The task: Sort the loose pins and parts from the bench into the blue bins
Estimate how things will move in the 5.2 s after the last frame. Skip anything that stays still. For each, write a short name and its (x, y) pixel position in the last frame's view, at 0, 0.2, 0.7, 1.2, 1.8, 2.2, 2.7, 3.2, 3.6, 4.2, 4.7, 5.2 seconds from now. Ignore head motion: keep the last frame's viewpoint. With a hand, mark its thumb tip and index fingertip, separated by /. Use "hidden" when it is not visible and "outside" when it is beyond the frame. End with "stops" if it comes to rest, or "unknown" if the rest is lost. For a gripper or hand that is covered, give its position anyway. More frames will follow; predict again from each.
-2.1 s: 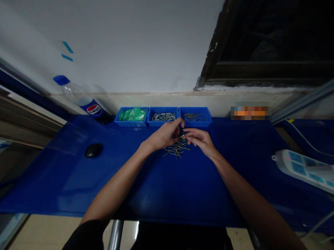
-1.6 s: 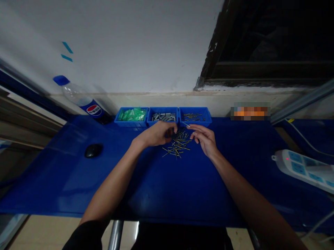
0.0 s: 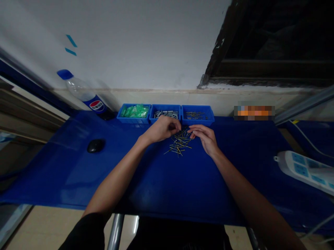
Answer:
left hand: (178, 131)/(181, 132) (181, 131)/(181, 131) (185, 133)/(182, 134) (173, 140)/(176, 137) (171, 136)/(173, 138) (172, 135)/(178, 135) (167, 136)/(175, 135) (181, 130)/(184, 130) (183, 129)/(182, 129) (164, 134)/(171, 135) (175, 130)/(181, 126) (179, 132)/(184, 127)
right hand: (193, 132)/(190, 128) (189, 134)/(187, 129) (189, 136)/(187, 131) (195, 130)/(194, 119) (195, 130)/(193, 123) (195, 130)/(193, 124) (195, 130)/(193, 124) (190, 134)/(188, 126) (191, 134)/(188, 132) (195, 130)/(195, 117) (195, 129)/(192, 122) (191, 134)/(187, 130)

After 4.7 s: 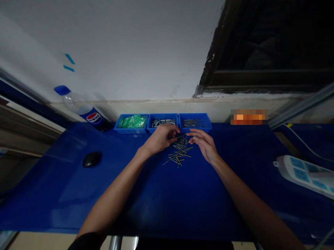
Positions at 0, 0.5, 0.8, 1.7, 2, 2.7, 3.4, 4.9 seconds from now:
left hand: (174, 139)/(179, 135) (178, 141)/(182, 136) (179, 140)/(182, 137) (174, 147)/(179, 143) (172, 147)/(176, 147) (179, 139)/(182, 138) (175, 145)/(177, 142) (179, 138)/(179, 140)
right hand: (193, 138)/(190, 131) (190, 142)/(186, 139) (188, 142)/(185, 137) (193, 139)/(192, 127) (193, 138)/(191, 129) (189, 142)/(186, 136) (192, 139)/(190, 134) (189, 142)/(186, 138)

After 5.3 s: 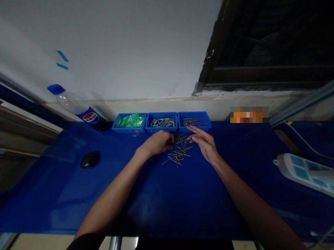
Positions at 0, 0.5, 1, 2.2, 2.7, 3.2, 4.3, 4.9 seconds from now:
left hand: (171, 147)/(173, 145) (172, 140)/(175, 141) (175, 139)/(177, 139) (178, 144)/(179, 138) (176, 142)/(183, 143) (175, 139)/(180, 139) (179, 139)/(181, 137) (168, 140)/(174, 140)
right hand: (193, 138)/(191, 127) (192, 138)/(189, 130) (188, 142)/(185, 135) (189, 139)/(187, 137) (193, 136)/(192, 128) (193, 136)/(192, 130) (189, 141)/(187, 137) (193, 138)/(191, 128)

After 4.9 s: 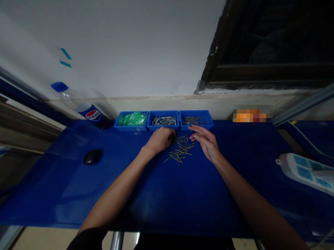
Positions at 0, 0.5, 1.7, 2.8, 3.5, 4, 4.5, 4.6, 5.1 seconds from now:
left hand: (169, 138)/(175, 138) (177, 135)/(184, 129) (172, 138)/(181, 138) (183, 137)/(188, 130) (174, 139)/(181, 140) (180, 132)/(182, 130) (182, 138)/(185, 135) (182, 139)/(185, 136) (179, 140)/(186, 140)
right hand: (195, 136)/(193, 126) (191, 137)/(188, 132) (198, 133)/(194, 126) (191, 139)/(187, 134) (196, 135)/(193, 125) (190, 137)/(187, 132) (189, 139)/(187, 135) (189, 139)/(187, 136) (192, 137)/(193, 123)

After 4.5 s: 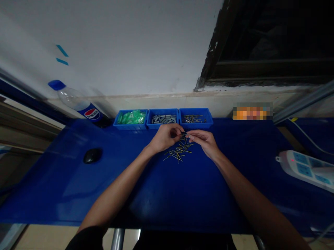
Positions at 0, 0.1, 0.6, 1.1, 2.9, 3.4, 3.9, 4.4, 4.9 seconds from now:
left hand: (181, 137)/(184, 133) (182, 137)/(184, 134) (178, 138)/(186, 138) (175, 136)/(179, 139) (179, 140)/(186, 142) (177, 136)/(185, 135) (181, 132)/(185, 131) (180, 137)/(182, 132) (172, 136)/(178, 137)
right hand: (189, 137)/(187, 133) (189, 137)/(187, 134) (192, 135)/(192, 121) (192, 135)/(190, 125) (195, 134)/(193, 123) (195, 134)/(192, 125) (190, 135)/(188, 130) (191, 135)/(190, 131) (194, 133)/(192, 124)

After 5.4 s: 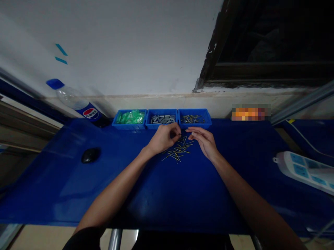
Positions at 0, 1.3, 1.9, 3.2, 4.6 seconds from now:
left hand: (180, 136)/(181, 136) (170, 156)/(174, 147) (167, 145)/(177, 141) (175, 141)/(178, 131) (176, 137)/(182, 132)

